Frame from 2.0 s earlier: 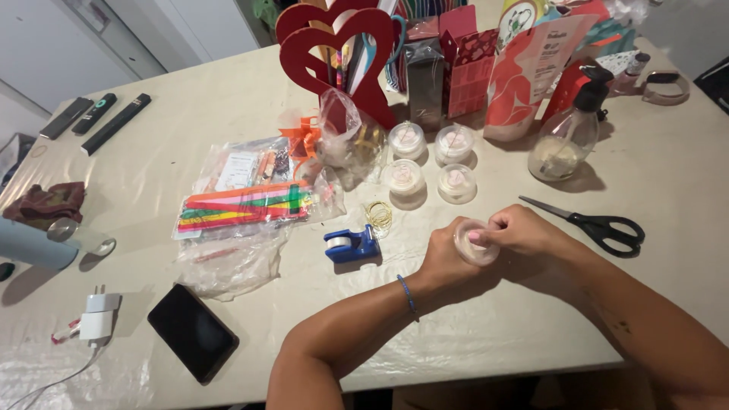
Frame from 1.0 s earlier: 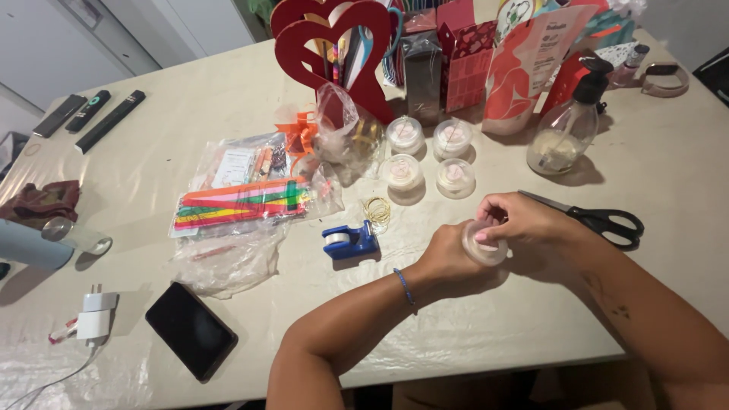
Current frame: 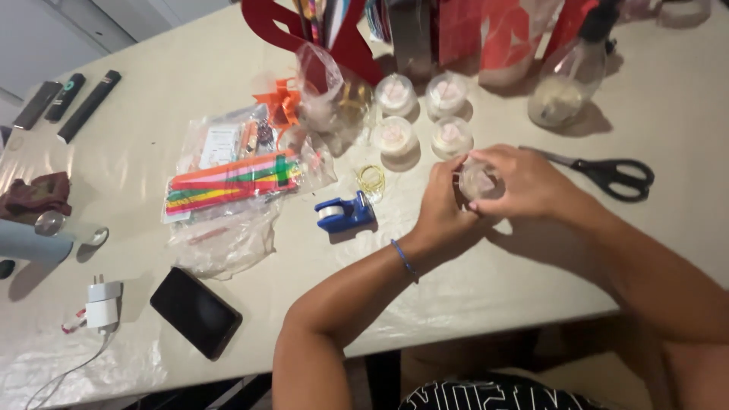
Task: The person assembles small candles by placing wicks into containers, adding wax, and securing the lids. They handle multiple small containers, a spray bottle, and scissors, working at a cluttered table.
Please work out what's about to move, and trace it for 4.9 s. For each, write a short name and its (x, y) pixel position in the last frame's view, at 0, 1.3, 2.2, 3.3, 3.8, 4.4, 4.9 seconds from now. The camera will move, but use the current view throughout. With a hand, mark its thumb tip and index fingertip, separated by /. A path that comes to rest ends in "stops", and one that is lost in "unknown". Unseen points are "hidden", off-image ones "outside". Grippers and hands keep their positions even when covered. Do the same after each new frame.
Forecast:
small clear plastic cup with cream: (476, 184) (464, 174) (458, 169) (462, 175) (464, 180) stops
clear round lid with heart sticker: (481, 180) (541, 146) stops
clear bottle with black pump: (568, 80) (569, 100) (561, 178) (546, 224) (555, 232) (567, 227) (567, 221)
left hand: (495, 205)/(464, 156) (475, 193)/(453, 149) (473, 189)/(443, 147) (466, 196)/(461, 145) (466, 201)/(464, 149) stops
right hand: (475, 210)/(471, 155) (582, 69)/(597, 36) (579, 151)/(596, 114) (497, 191)/(481, 153) (492, 197)/(478, 169) (496, 191)/(480, 165) (494, 187)/(480, 162)

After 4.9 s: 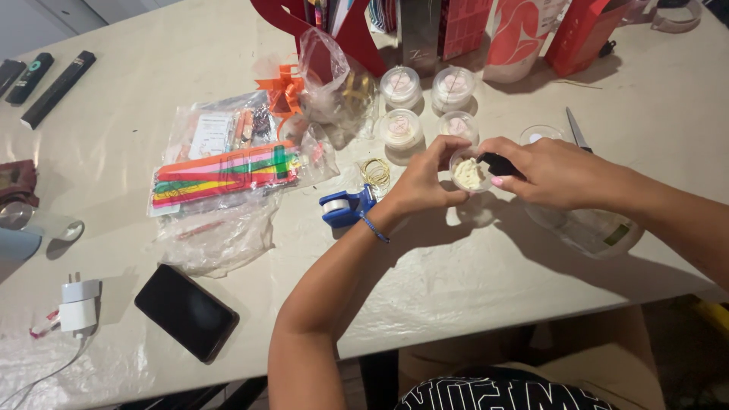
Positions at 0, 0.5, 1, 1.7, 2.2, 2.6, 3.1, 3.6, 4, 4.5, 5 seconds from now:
clear bottle with black pump: (572, 212) (582, 219) (580, 221) (590, 229) (597, 225) (592, 229) (595, 230) (596, 229) (597, 218) (617, 220) (598, 229)
left hand: (472, 195)/(469, 144) (471, 194)/(467, 142) (494, 202)/(474, 147) (487, 185)/(459, 145) (486, 185)/(464, 147) (486, 185)/(462, 151) (487, 186)/(461, 146) (488, 189)/(463, 147) (482, 200)/(477, 149) (455, 162)/(482, 150) (496, 194)/(470, 151)
right hand: (497, 179)/(482, 155) (507, 191)/(491, 166) (509, 187)/(498, 156) (507, 194)/(492, 165) (511, 193)/(495, 161) (505, 197)/(491, 170) (509, 196)/(493, 166) (512, 191)/(497, 162) (528, 178)/(506, 144) (558, 166)/(529, 128) (521, 193)/(498, 156)

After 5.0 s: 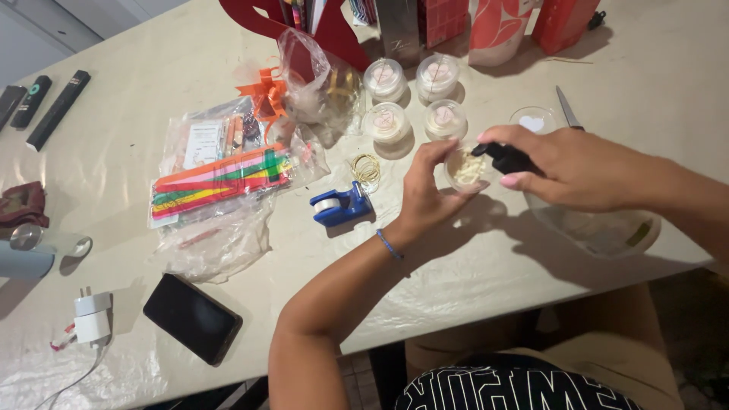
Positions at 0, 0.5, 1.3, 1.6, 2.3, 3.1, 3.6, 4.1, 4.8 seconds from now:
small clear plastic cup with cream: (468, 166) (464, 172) (462, 172) (460, 171) (461, 170) (434, 165) (429, 170) (430, 168) (419, 145)
clear bottle with black pump: (587, 213) (576, 220) (575, 221) (573, 217) (572, 212) (619, 204) (556, 77) (545, 70) (531, 61)
left hand: (483, 183)/(453, 141) (483, 180)/(448, 148) (474, 178)/(447, 150) (479, 177)/(448, 150) (479, 177)/(448, 147) (444, 181)/(422, 139) (436, 177)/(415, 141) (436, 185)/(423, 140) (421, 160)/(418, 128)
right hand: (506, 181)/(482, 145) (486, 190)/(467, 157) (473, 193)/(459, 165) (472, 188)/(459, 159) (474, 181)/(456, 149) (592, 145)/(591, 82) (563, 21)/(556, 19) unknown

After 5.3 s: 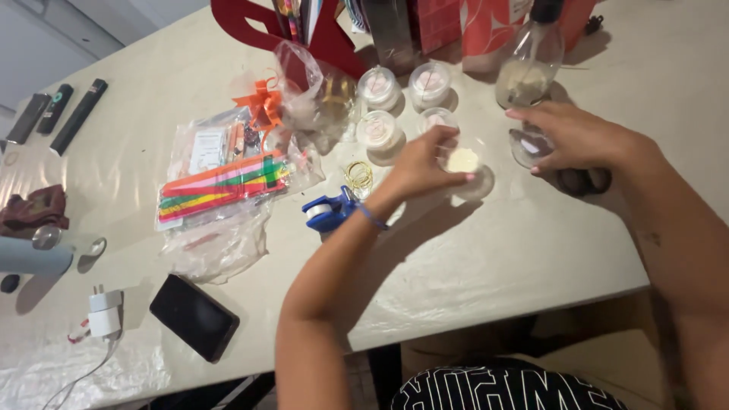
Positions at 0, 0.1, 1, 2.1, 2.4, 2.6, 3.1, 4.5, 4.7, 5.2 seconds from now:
small clear plastic cup with cream: (462, 161) (479, 161) (477, 161) (477, 161) (483, 156) stops
clear round lid with heart sticker: (531, 146) (549, 121) (511, 145) (519, 133) (525, 148) (519, 151) (516, 152) (519, 149) (515, 148) (521, 147)
left hand: (472, 178)/(455, 133) (491, 175)/(464, 134) (513, 178)/(506, 106) (455, 155)/(452, 140) (499, 173)/(464, 129) (490, 174)/(476, 132) (491, 175)/(476, 133) (493, 178)/(472, 139) (492, 178)/(471, 139) (495, 172)/(468, 138)
right hand: (535, 171)/(507, 110) (537, 160)/(516, 94) (548, 110)/(483, 117) (499, 163)/(521, 109) (519, 191)/(508, 120) (509, 195)/(497, 145) (502, 188)/(505, 151) (536, 133)/(549, 91) (538, 127)/(541, 101) (526, 154)/(545, 66)

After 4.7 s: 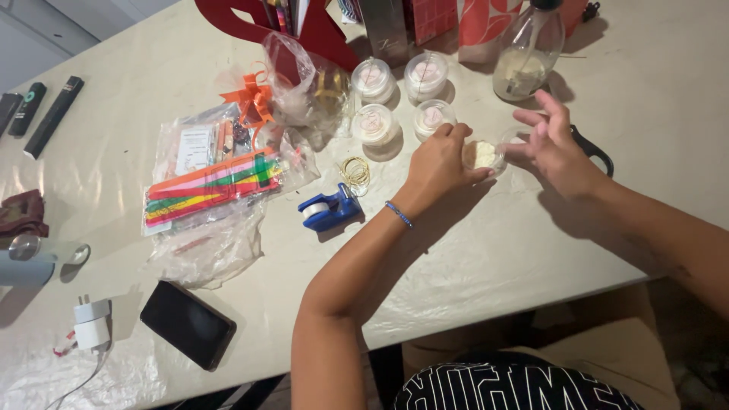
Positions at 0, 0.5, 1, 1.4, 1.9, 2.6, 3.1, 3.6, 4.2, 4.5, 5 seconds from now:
clear round lid with heart sticker: (518, 146) (523, 144) (510, 144) (520, 136) (475, 151) (467, 155) (474, 157) stops
left hand: (490, 175)/(468, 135) (493, 169)/(465, 134) (447, 130)/(443, 127) (446, 146)/(449, 134) (448, 141)/(452, 138) (454, 149)/(449, 150) (440, 146)/(430, 139) (400, 146)/(399, 135) (416, 156)/(438, 106) (489, 279)/(491, 167) (399, 136)/(393, 88)
right hand: (540, 124)/(540, 96) (525, 150)/(544, 60) (519, 173)/(510, 90) (515, 164)/(506, 82) (473, 176)/(461, 100) (459, 170)/(458, 121) (466, 179)/(466, 127) (457, 223)/(455, 190) (505, 185)/(436, 199) (509, 214)/(435, 230) (494, 227)/(495, 234)

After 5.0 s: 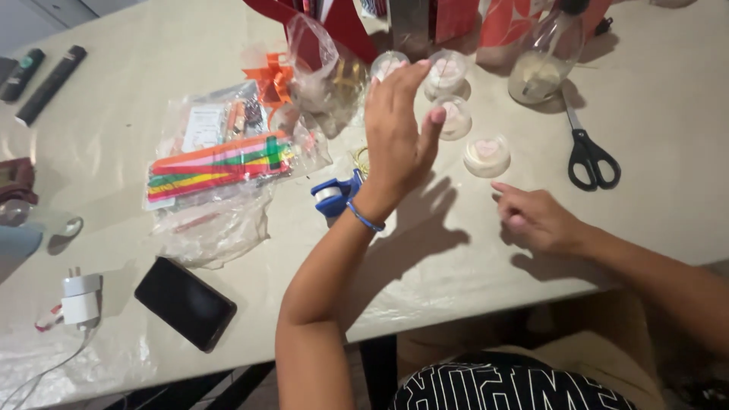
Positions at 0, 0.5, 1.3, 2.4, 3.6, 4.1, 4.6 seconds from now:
clear bottle with black pump: (547, 56) (547, 56) (547, 56) (566, 85) (558, 108) (553, 79) (541, 83)
left hand: (437, 114)/(430, 70) (437, 102)/(439, 85) (426, 97)/(430, 83) (568, 113)/(569, 45) (557, 128)/(562, 68) (567, 101)/(544, 29) (515, 138)/(518, 87)
right hand: (511, 217)/(509, 226) (466, 231)/(472, 181) (494, 195)/(474, 193) (572, 72)/outside (555, 97)/(561, 64) (724, 40)/(617, 61) (587, 147)/(462, 137)

